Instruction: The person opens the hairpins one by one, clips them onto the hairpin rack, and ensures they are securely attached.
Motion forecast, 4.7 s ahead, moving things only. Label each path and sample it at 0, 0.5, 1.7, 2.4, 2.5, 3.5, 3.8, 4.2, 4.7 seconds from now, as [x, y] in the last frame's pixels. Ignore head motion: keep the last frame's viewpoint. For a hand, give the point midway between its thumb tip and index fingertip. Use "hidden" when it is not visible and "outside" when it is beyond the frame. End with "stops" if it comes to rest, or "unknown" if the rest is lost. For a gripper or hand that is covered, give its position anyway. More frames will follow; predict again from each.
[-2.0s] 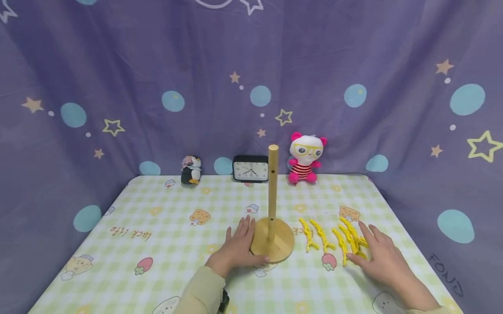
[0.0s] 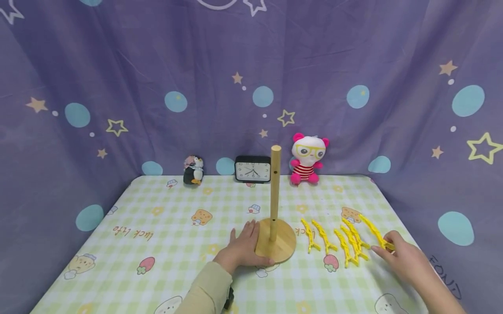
yellow hair clip: [376, 233] [334, 217] [275, 228] stops
right hand: [371, 244] [335, 227] [278, 231] [282, 230] [287, 230] [353, 239] [354, 240] [354, 240] [353, 245]

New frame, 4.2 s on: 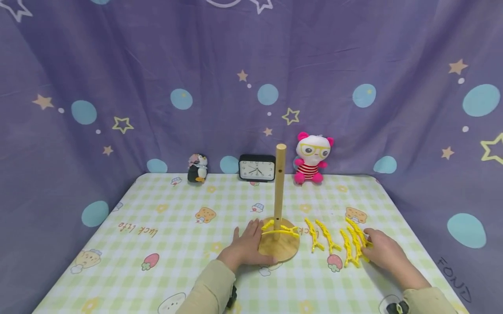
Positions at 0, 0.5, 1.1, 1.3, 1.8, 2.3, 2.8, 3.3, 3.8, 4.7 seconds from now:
yellow hair clip: [358, 232] [359, 232] [359, 230] [360, 227] [345, 216] [317, 217] [289, 223] [279, 225] stops
right hand: [358, 240] [357, 246] [358, 242] [358, 236] [344, 222] [321, 223] [297, 226] [283, 227] [286, 225] [328, 234]

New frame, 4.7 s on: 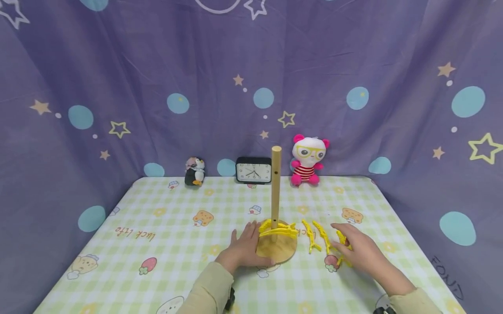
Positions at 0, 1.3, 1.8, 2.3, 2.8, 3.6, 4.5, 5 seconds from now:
yellow hair clip: hidden [348, 239] [347, 237] [348, 233] [329, 218] [280, 220] [278, 225] [278, 225]
right hand: [324, 234] [347, 246] [346, 251] [347, 245] [331, 223] [285, 223] [306, 226] [328, 234]

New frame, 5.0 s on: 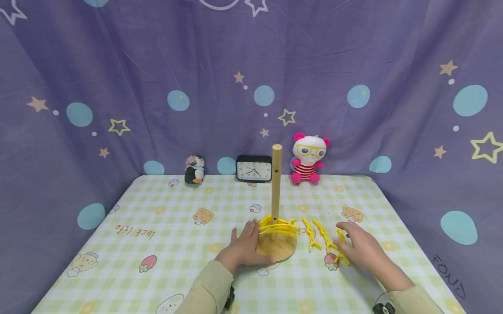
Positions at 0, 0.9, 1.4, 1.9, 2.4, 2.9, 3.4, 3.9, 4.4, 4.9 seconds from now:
yellow hair clip: [342, 242] [342, 244] [342, 243] [341, 243] [338, 239] [338, 230] [319, 218] [293, 217] [277, 218] [278, 220]
right hand: [328, 233] [333, 254] [331, 259] [329, 261] [337, 253] [342, 237] [323, 223] [299, 221] [281, 220] [285, 217]

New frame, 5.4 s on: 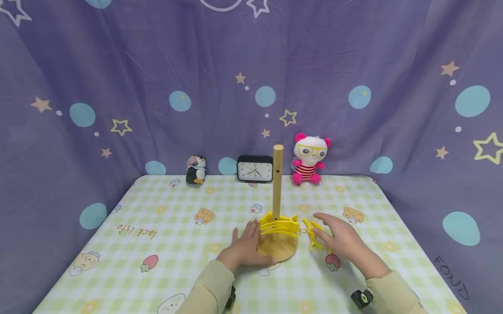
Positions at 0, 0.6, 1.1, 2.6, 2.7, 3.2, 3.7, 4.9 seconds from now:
yellow hair clip: [318, 229] [318, 229] [318, 229] [325, 234] [326, 232] [323, 219] [311, 209] [280, 217]
right hand: [306, 223] [319, 234] [321, 243] [322, 248] [323, 244] [325, 222] [316, 214] [283, 218]

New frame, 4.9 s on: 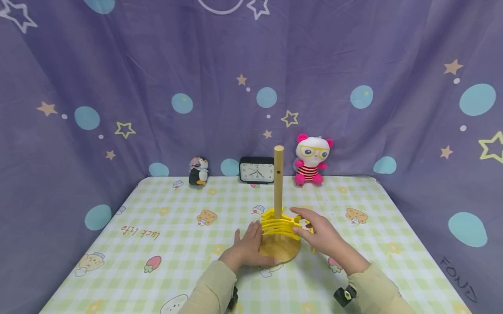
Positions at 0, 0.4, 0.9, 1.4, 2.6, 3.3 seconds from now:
yellow hair clip: [313, 236] [313, 236] [313, 236] [314, 235] [313, 232] [314, 209]
right hand: [285, 219] [297, 220] [308, 226] [308, 236] [309, 243] [317, 215]

